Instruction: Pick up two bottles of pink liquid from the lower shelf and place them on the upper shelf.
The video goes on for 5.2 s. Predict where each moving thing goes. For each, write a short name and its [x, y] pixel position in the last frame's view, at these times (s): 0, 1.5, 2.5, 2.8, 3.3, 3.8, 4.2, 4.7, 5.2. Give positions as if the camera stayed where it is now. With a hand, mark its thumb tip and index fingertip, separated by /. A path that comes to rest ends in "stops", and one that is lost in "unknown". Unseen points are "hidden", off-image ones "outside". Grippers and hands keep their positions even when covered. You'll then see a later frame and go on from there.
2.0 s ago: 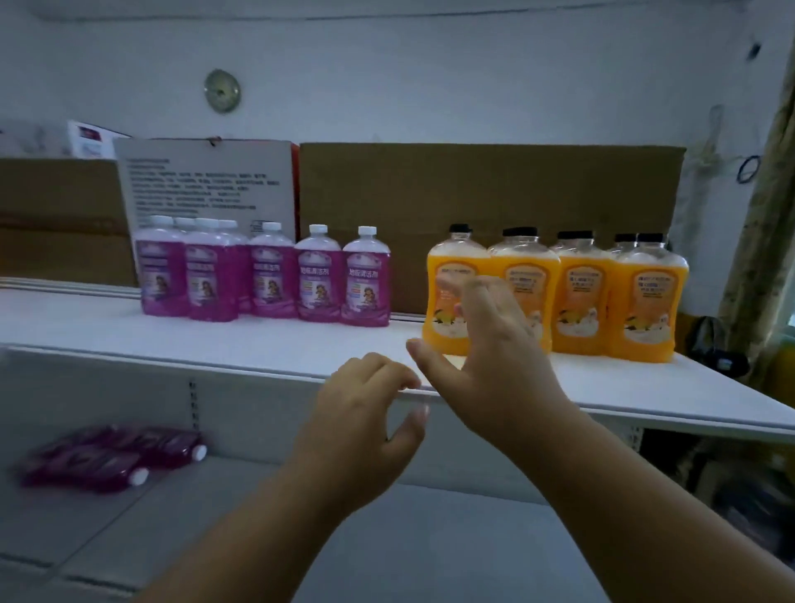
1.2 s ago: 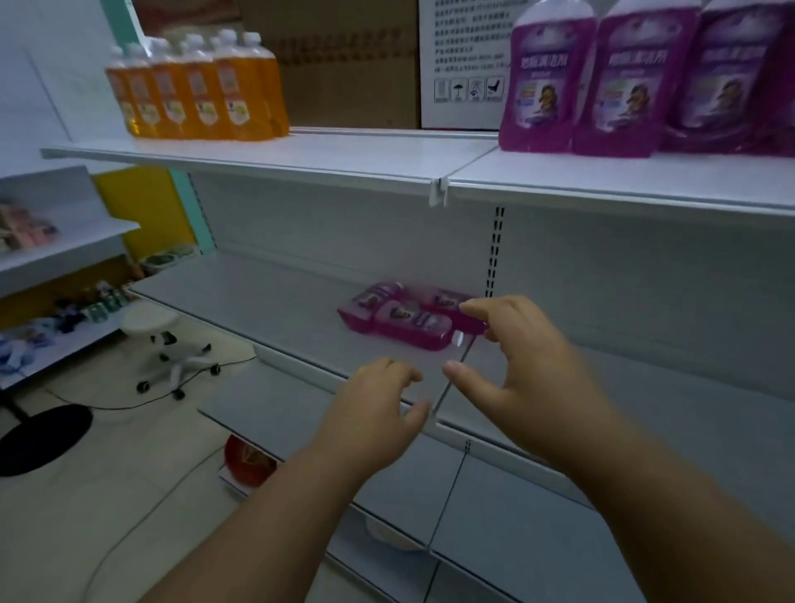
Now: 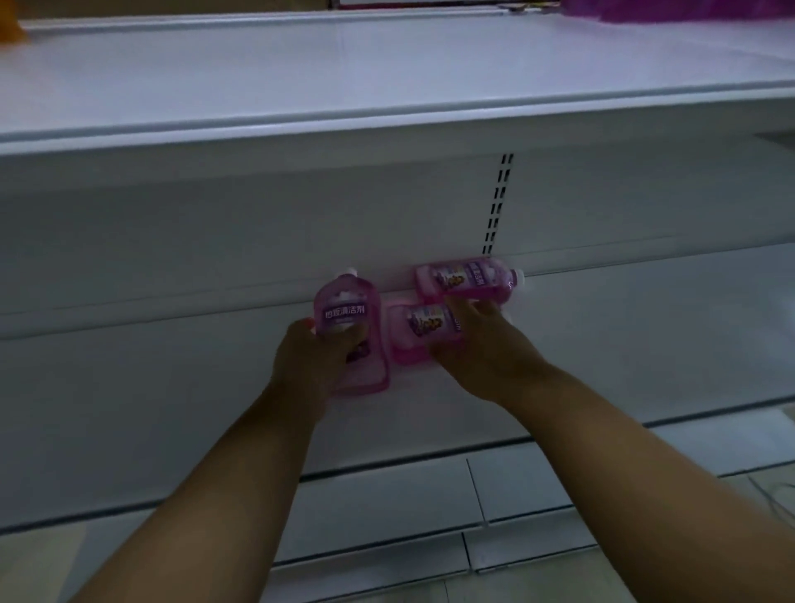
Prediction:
pink liquid bottle with white cap: [350, 333] hidden hidden outside outside outside outside outside outside
pink liquid bottle with white cap: [435, 329] [597, 579] hidden hidden outside outside outside outside outside
right hand: [429, 342]/[436, 299] outside unknown

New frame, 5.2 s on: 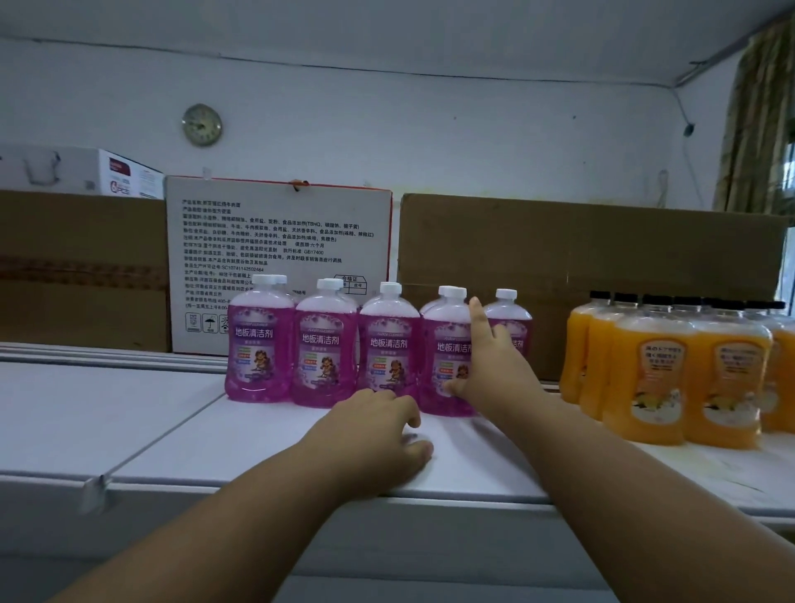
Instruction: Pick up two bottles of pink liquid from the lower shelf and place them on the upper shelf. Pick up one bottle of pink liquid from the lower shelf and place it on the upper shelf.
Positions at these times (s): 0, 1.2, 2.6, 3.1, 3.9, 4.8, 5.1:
pink liquid bottle with white cap: [247, 567] [247, 567] outside [251, 563] [552, 393] [522, 361] [513, 356]
left hand: [431, 438]/[420, 418] outside outside outside/[75, 581] [564, 488]/[515, 430] [536, 452]/[476, 414] [536, 454]/[477, 416]
right hand: [439, 377]/[472, 297] outside/[77, 549] outside/[55, 578] outside/[115, 480] [553, 398]/[576, 312] [514, 389]/[540, 328] [508, 377]/[549, 306]

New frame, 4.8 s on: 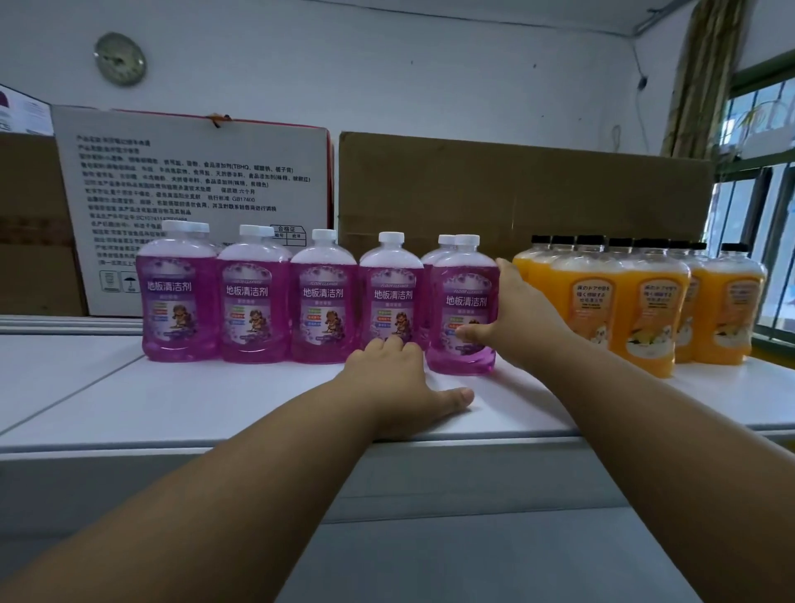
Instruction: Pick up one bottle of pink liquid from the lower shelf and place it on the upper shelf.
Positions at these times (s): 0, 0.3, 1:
right hand: [452, 334]/[479, 272] [447, 323]/[489, 250] [447, 323]/[495, 250]

